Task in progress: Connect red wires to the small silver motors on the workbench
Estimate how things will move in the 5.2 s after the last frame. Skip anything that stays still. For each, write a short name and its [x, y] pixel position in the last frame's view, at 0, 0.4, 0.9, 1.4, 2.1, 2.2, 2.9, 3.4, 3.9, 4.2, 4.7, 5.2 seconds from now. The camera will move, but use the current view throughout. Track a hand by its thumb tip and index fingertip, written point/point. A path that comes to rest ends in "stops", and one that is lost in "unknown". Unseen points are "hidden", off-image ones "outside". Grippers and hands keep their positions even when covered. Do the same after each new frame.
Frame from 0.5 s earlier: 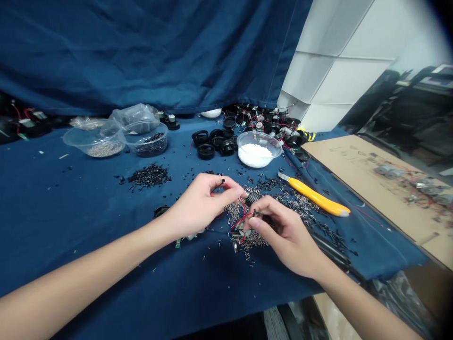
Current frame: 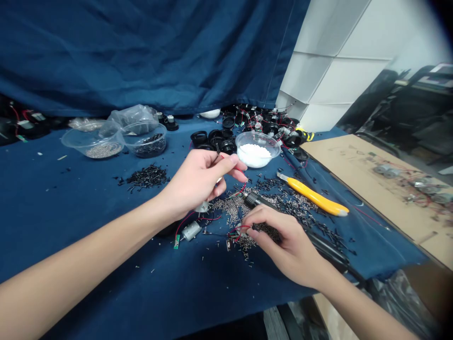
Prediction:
silver motor with long red wire and green board: [202, 206] [187, 197] [167, 212] [184, 222] hidden hidden hidden [118, 236] [95, 259] hidden hidden hidden
silver motor with red wires and black connector: [240, 230] [239, 226] [242, 230] [239, 229] [241, 228] [241, 228] [243, 233] [320, 197] [307, 178] [267, 181] [230, 191] [264, 186]
left hand: [241, 157]/[246, 173] [226, 147]/[230, 161] [219, 162]/[223, 183] [234, 183]/[237, 200] [228, 165]/[228, 187] [228, 160]/[227, 182] [206, 140]/[211, 156] [144, 164]/[162, 187] [125, 209]/[121, 220] [175, 207]/[176, 183] [251, 208]/[235, 212] [275, 204]/[268, 208]
right hand: [249, 230]/[244, 233] [254, 235]/[252, 238] [255, 218]/[249, 221] [247, 221]/[245, 223] [253, 215]/[250, 220] [252, 215]/[250, 219] [256, 225]/[252, 231] [359, 167]/[350, 174] [329, 152]/[326, 161] [296, 145]/[291, 157] [240, 178]/[243, 177] [262, 189]/[264, 186]

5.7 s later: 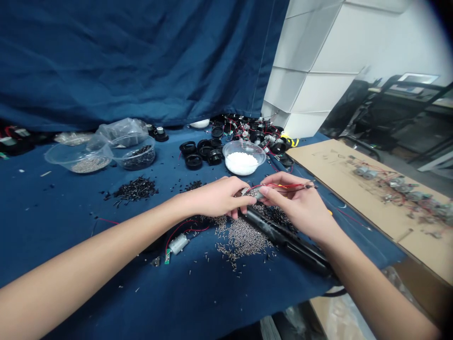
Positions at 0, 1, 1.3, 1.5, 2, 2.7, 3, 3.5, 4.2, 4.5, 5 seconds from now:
silver motor with red wires and black connector: [255, 193] [254, 191] [253, 191] [254, 191] [251, 192] [253, 194] [259, 197] [260, 198] [254, 204] [258, 205] [253, 209]
left hand: [261, 202]/[250, 210] [266, 194]/[255, 206] [260, 199]/[253, 206] [251, 201]/[250, 207] [261, 200]/[236, 207] [265, 208]/[243, 209] [260, 202]/[249, 209] [266, 204]/[261, 197] [247, 192]/[248, 193] [257, 202]/[255, 205] [256, 202]/[251, 206]
right hand: [259, 189]/[261, 187] [251, 197]/[257, 189] [254, 194]/[259, 187] [256, 190]/[260, 187] [254, 191]/[260, 190] [256, 196]/[263, 193] [261, 195]/[267, 192] [258, 208]/[260, 194] [256, 215]/[263, 203] [258, 217]/[263, 204] [257, 222]/[260, 210]

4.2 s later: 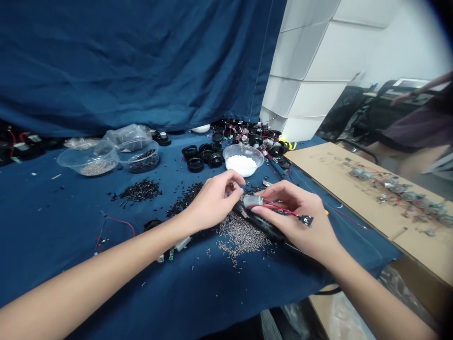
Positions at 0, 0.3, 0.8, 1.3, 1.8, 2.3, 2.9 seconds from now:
silver motor with red wires and black connector: [252, 201] [256, 202] [251, 206] [257, 205] [252, 215] [247, 218] [248, 223]
left hand: [246, 191]/[247, 192] [255, 200]/[253, 203] [253, 199]/[249, 204] [241, 195]/[243, 198] [256, 202]/[256, 209] [255, 204]/[252, 214] [254, 207]/[244, 219]
right hand: [253, 211]/[260, 200] [256, 213]/[260, 202] [255, 218]/[257, 206] [262, 217]/[265, 212] [263, 225]/[258, 225] [261, 229]/[255, 229] [264, 237]/[254, 235]

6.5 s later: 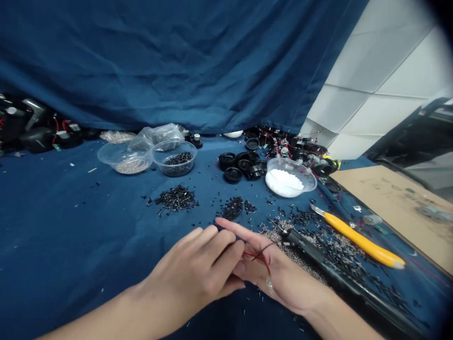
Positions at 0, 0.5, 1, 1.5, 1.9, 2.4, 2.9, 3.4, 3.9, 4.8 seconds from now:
silver motor with long red wire and green board: hidden [241, 260] [260, 265] [280, 270] [298, 274] [300, 272] [304, 262] [309, 263] [295, 254] [294, 261]
left hand: [239, 271]/[244, 249] [240, 266]/[234, 265] [307, 280]/[297, 258] [359, 303]/[314, 299] [363, 259]/[327, 294] [355, 246]/[326, 299] [334, 295]/[316, 261] [320, 238]/[306, 260] [299, 233]/[286, 243] [336, 288]/[304, 277]
right hand: [237, 265]/[218, 222] [228, 265]/[229, 295] [282, 243]/[295, 291] [330, 304]/[341, 302] [317, 296]/[317, 281] [313, 284]/[311, 288] [317, 261]/[322, 290] [315, 252]/[313, 284] [310, 256]/[305, 281] [300, 286]/[296, 275]

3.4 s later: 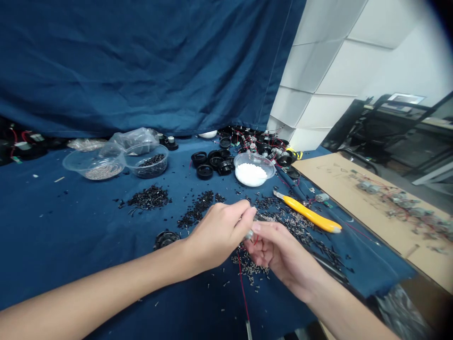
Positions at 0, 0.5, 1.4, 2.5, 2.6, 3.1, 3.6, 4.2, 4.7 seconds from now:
silver motor with long red wire and green board: [248, 233] [244, 230] [242, 236] [238, 245] [242, 252] [237, 246] [235, 264] [245, 250] [240, 262]
left hand: [253, 211]/[243, 230] [248, 213]/[235, 222] [263, 247]/[249, 246] unknown
right hand: [248, 222]/[248, 248] [248, 227]/[248, 248] [242, 252]/[241, 245] [248, 255]/[244, 245] [248, 257]/[244, 247] [250, 260]/[245, 255] [245, 271]/[241, 261] [257, 260]/[252, 252] [252, 266]/[247, 263]

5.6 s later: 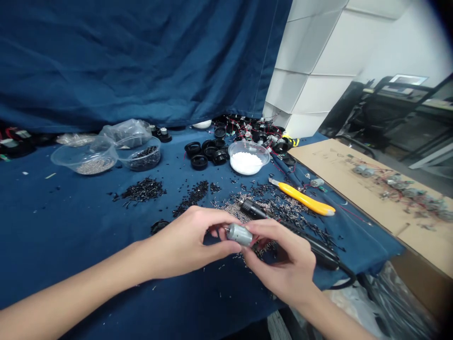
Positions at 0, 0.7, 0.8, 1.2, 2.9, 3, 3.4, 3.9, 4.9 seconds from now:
silver motor with long red wire and green board: [240, 235] [246, 231] [247, 231] [251, 234] hidden hidden [135, 334] stops
small silver motor with looped red wire and green board: [193, 248] [193, 248] [193, 248] [193, 248] [193, 248] [193, 248] [201, 248] [206, 249] [199, 248]
round black plastic disc: [160, 228] [160, 228] [160, 228] [160, 228] [160, 228] [160, 228] [176, 212] [179, 209] [179, 209]
left hand: [243, 244]/[248, 232] [247, 249]/[239, 241] [247, 247]/[241, 242] [233, 234]/[223, 246] [111, 336]/[142, 294] [124, 339]/[157, 294] [178, 261]/[199, 243] [157, 235]/[158, 240] [177, 243]/[176, 240]

